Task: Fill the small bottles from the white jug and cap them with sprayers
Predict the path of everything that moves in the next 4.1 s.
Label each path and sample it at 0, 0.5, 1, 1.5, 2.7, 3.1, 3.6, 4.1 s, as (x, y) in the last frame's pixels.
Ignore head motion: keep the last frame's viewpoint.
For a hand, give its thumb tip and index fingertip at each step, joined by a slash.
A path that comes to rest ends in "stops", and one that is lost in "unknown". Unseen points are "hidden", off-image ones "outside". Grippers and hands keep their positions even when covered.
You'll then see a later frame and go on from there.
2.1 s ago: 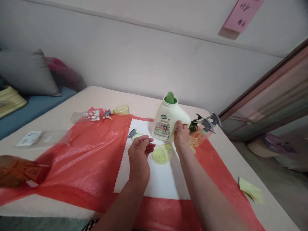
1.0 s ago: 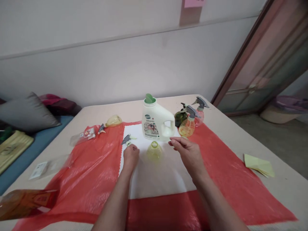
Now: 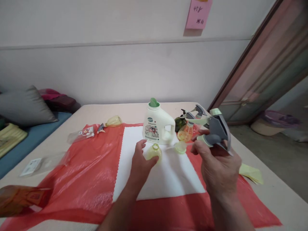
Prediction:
clear yellow bottle: (154, 154) (157, 154) (166, 159) (166, 159) (176, 162) (175, 157) (179, 158) (209, 137)
gray sprayer with pale green trigger: (216, 130) (187, 137) (179, 141) (176, 138) (200, 132) (200, 129) (195, 126) (240, 128)
left hand: (156, 156)/(147, 142) (160, 163)/(155, 148) (163, 167)/(161, 148) (165, 168)/(161, 148) (162, 153)/(173, 165) (181, 169)/(160, 150) (171, 157)/(163, 150) (164, 153)/(152, 144)
right hand: (194, 140)/(198, 134) (173, 144)/(176, 131) (171, 153)/(169, 144) (167, 149)/(166, 141) (193, 137)/(189, 138) (195, 134)/(189, 137) (195, 134)/(183, 133) (221, 133)/(220, 131)

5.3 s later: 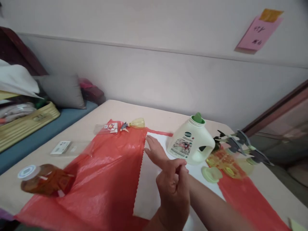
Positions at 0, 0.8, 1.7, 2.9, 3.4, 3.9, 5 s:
white jug with green spout: (191, 141) (191, 141) (191, 141) (191, 141) (191, 141) (191, 141) (303, 192)
clear yellow bottle: (137, 123) (139, 121) (178, 166) outside (151, 182) (148, 169) (177, 175)
gray sprayer with peach trigger: (124, 126) (124, 126) (175, 128) outside (163, 170) hidden (154, 158)
left hand: (181, 167)/(187, 164) (162, 154)/(167, 154) (179, 154)/(164, 141) outside/(205, 209) (137, 164)/(158, 153) (131, 157)/(153, 142) (186, 183)/(174, 158)
right hand: (146, 142)/(142, 132) (141, 127)/(141, 118) (187, 176)/(181, 153) outside (161, 184)/(164, 185) (180, 160)/(177, 156) (258, 193)/(259, 177)

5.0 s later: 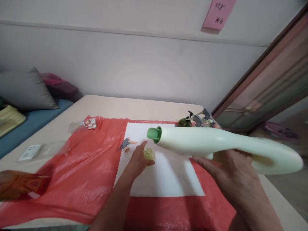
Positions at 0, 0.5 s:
left hand: (154, 160)/(147, 142) (168, 153)/(167, 155)
right hand: (196, 155)/(203, 143) (209, 156)/(216, 131)

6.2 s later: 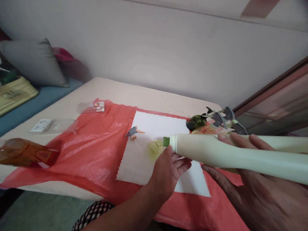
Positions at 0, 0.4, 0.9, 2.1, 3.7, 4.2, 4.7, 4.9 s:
white jug with green spout: (241, 153) (242, 153) (243, 152) (239, 149) hidden (185, 102) (172, 113) (172, 113)
left hand: (170, 143)/(182, 146) (169, 144)/(182, 145) (169, 143)/(183, 146) (167, 145)/(180, 146) (184, 151)/(184, 149) (194, 170)/(200, 162) (189, 165)/(194, 161) (154, 132)/(155, 128)

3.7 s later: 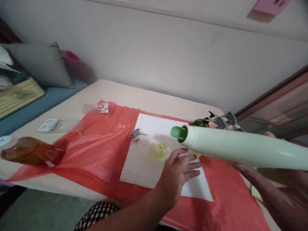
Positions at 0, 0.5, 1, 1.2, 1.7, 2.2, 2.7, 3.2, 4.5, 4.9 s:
white jug with green spout: hidden (188, 106) (176, 117) stops
clear yellow bottle: (158, 152) (158, 152) (158, 152) (158, 152) (158, 152) (158, 152) (159, 151) (174, 150) (177, 151) (177, 152)
gray sprayer with peach trigger: (136, 134) (136, 134) (136, 134) (136, 134) (139, 131) (193, 143) (243, 141) (205, 141) stops
left hand: (188, 153)/(188, 152) (199, 173)/(204, 165) (194, 168)/(199, 164) (159, 134)/(160, 131) (138, 135)/(138, 133) (187, 147)/(182, 144) (162, 162)/(160, 141) (173, 160)/(174, 138) (173, 160)/(178, 139) (173, 160)/(178, 140)

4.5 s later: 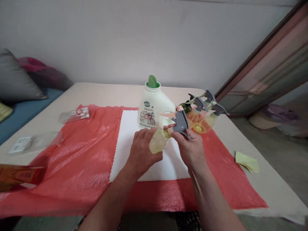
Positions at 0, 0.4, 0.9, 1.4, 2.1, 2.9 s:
clear yellow bottle: (158, 141) (159, 141) (159, 141) (161, 141) (172, 147) (166, 138)
gray sprayer with peach trigger: (179, 123) (179, 123) (177, 124) (178, 125) (207, 120) (201, 116)
left hand: (156, 150)/(156, 128) (156, 150)/(157, 129) (156, 150)/(157, 129) (157, 147)/(158, 130) (162, 136)/(172, 146) (175, 151)/(154, 128)
right hand: (171, 132)/(170, 127) (170, 132)/(170, 128) (168, 134)/(168, 129) (168, 130)/(168, 126) (195, 125)/(185, 130) (194, 121)/(184, 120)

